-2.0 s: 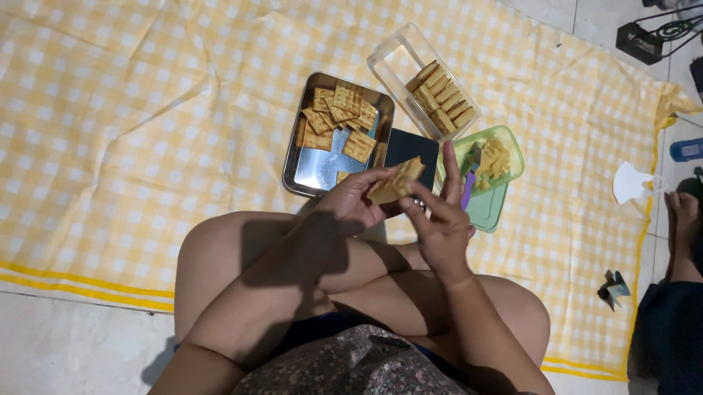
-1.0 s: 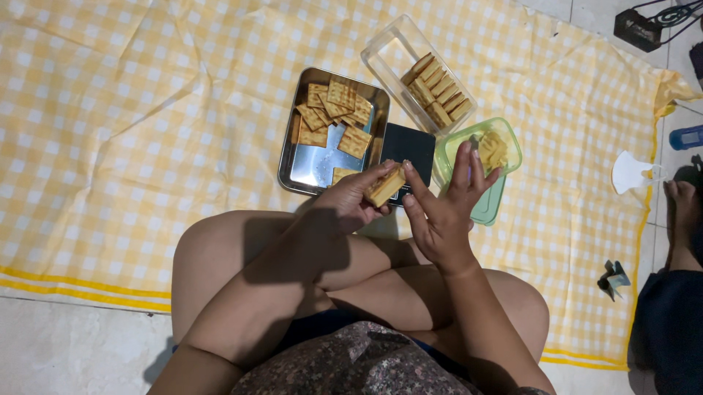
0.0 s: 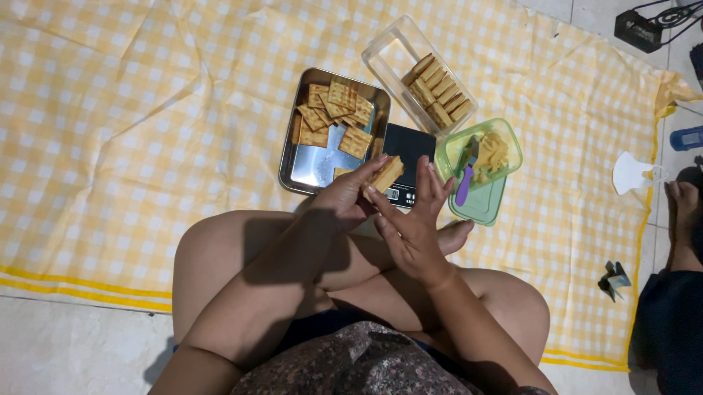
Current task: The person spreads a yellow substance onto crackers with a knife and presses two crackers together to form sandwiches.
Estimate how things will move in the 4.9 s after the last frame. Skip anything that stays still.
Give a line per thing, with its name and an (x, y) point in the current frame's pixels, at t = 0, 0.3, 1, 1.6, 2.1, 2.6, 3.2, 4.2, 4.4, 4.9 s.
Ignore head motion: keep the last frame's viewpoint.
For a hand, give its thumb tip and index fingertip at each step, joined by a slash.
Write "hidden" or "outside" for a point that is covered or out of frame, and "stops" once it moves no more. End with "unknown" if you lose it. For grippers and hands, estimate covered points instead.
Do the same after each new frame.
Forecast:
left hand: (391, 157)/(395, 167) (390, 157)/(393, 165) (382, 155)/(388, 174) (383, 153)/(388, 161) (380, 152)/(387, 156) (388, 154)/(394, 163) (382, 150)/(384, 167) stops
right hand: (378, 216)/(367, 190) (377, 219)/(361, 198) (367, 223)/(373, 181) (415, 217)/(386, 184) (387, 226)/(381, 184) (448, 199)/(450, 153) (385, 214)/(379, 181) stops

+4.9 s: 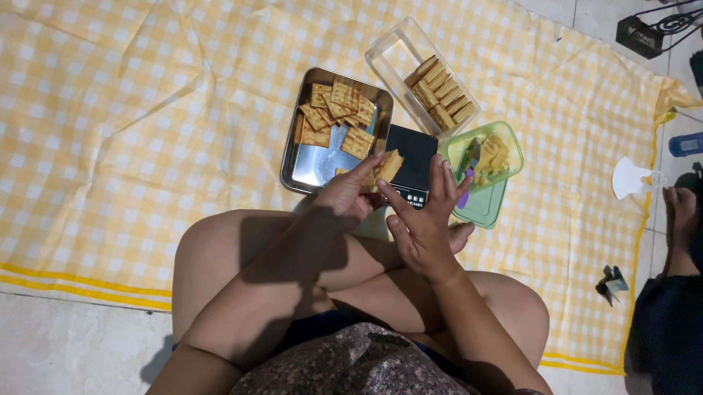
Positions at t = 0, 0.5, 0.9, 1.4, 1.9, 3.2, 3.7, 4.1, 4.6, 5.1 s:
left hand: (389, 150)/(384, 167) (388, 154)/(385, 170) (388, 154)/(389, 168) (391, 159)/(386, 174) (395, 158)/(385, 172) (398, 163)/(388, 173) (391, 161)/(387, 174) (389, 161)/(382, 176) (385, 160)/(383, 172) (396, 161)/(391, 175)
right hand: (388, 217)/(379, 184) (399, 218)/(380, 191) (416, 200)/(404, 168) (410, 204)/(400, 168) (400, 220)/(398, 184) (441, 202)/(419, 160) (395, 210)/(393, 171) (391, 209)/(388, 173) (376, 222)/(364, 189) (445, 189)/(444, 152)

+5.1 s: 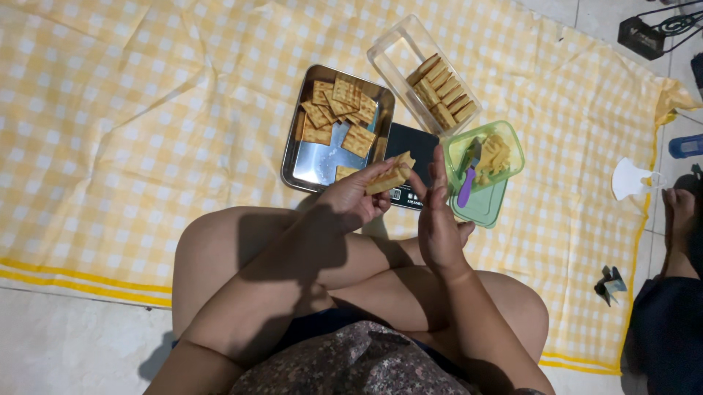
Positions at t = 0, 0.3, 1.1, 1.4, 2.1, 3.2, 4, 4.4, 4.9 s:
filled cracker sandwich: (389, 176) (386, 172) (384, 170) (384, 170) (377, 163) (380, 163) (426, 222) (481, 294) (505, 190)
left hand: (398, 159)/(392, 173) (395, 158)/(389, 170) (391, 154)/(386, 170) (387, 154)/(382, 170) (382, 153)/(370, 164) (378, 152)/(373, 167) (419, 244)/(412, 212) (456, 317)/(464, 285) (486, 203)/(495, 174)
right hand: (447, 187)/(447, 150) (422, 200)/(397, 169) (411, 192)/(408, 161) (398, 198)/(389, 172) (471, 176)/(470, 154) (458, 175)/(461, 178) (432, 244)/(492, 191) (482, 305)/(588, 263) (502, 206)/(591, 149)

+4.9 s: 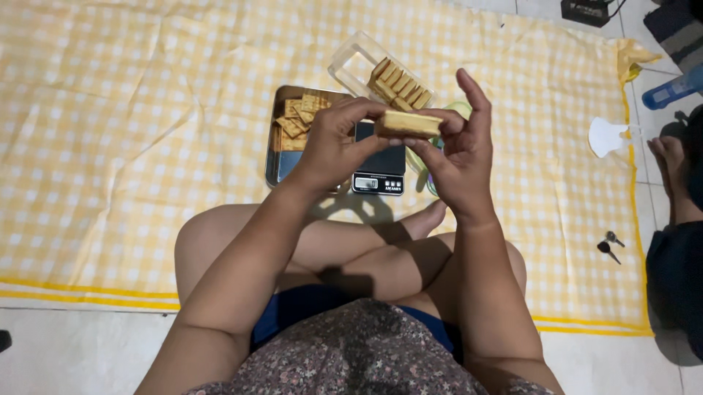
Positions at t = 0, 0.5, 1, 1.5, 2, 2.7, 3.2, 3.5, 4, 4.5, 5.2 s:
filled cracker sandwich: (409, 125) (398, 118) (385, 124) (374, 148) (382, 148) (377, 149) (381, 137) stops
left hand: (398, 140)/(396, 113) (391, 136)/(384, 120) (383, 140)/(380, 123) (364, 136)/(363, 147) (365, 131)/(363, 147) (366, 131)/(362, 148) (354, 125)/(339, 140) (329, 111)/(311, 118) (330, 109)/(314, 116) (324, 108)/(312, 114) (320, 107)/(310, 114)
right hand: (411, 139)/(463, 77) (394, 141)/(438, 85) (388, 145)/(424, 88) (383, 148)/(398, 136) (391, 149)/(389, 152) (384, 148)/(384, 153) (384, 134)/(420, 120) (387, 145)/(409, 112) (384, 134)/(417, 112) (460, 114)/(481, 122) (366, 153)/(394, 110)

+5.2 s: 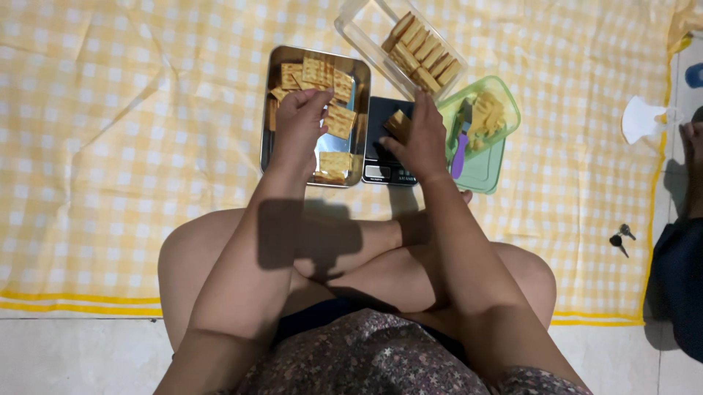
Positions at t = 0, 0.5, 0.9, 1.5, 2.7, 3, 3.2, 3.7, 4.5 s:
filled cracker sandwich: (398, 125) (398, 123) (400, 13) (365, 21) (351, 13) (346, 4) stops
left hand: (332, 91)/(317, 95) (328, 83)/(317, 89) (345, 85)/(331, 92) (349, 90)/(337, 95) (345, 88)/(333, 95) (348, 90)/(335, 96) (343, 88)/(338, 94) (333, 82)/(329, 87) (225, 83)/(218, 80)
right hand: (382, 141)/(420, 89) (403, 135)/(412, 90) (414, 8)/(420, 13) (382, 18)/(416, 10) (381, 13)/(378, 2) (394, 6)/outside (396, 9)/outside (485, 52)/(518, 10) (556, 200)/(593, 180)

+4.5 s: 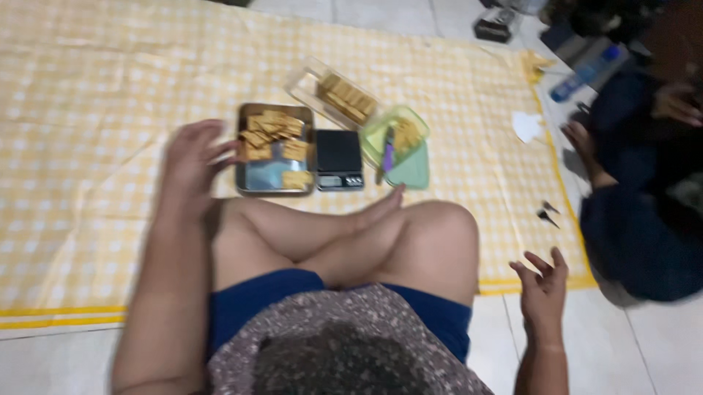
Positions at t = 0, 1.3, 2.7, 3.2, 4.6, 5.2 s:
square cracker: (294, 149) (294, 149) (294, 149) (294, 149) (369, 223) (314, 225)
purple-handled knife: (389, 151) (389, 151) (389, 151) (389, 151) (389, 151) (458, 212)
left hand: (219, 130)/(213, 126) (145, 156)/(134, 149) (327, 144)/(315, 119) (307, 158)/(301, 145) (352, 221)/(341, 216) (311, 223)/(302, 222)
right hand: (517, 264)/(551, 248) (554, 233)/(574, 227) (413, 250)/(434, 210) (420, 228)/(442, 202) (460, 220)/(478, 206) (417, 213)/(443, 188)

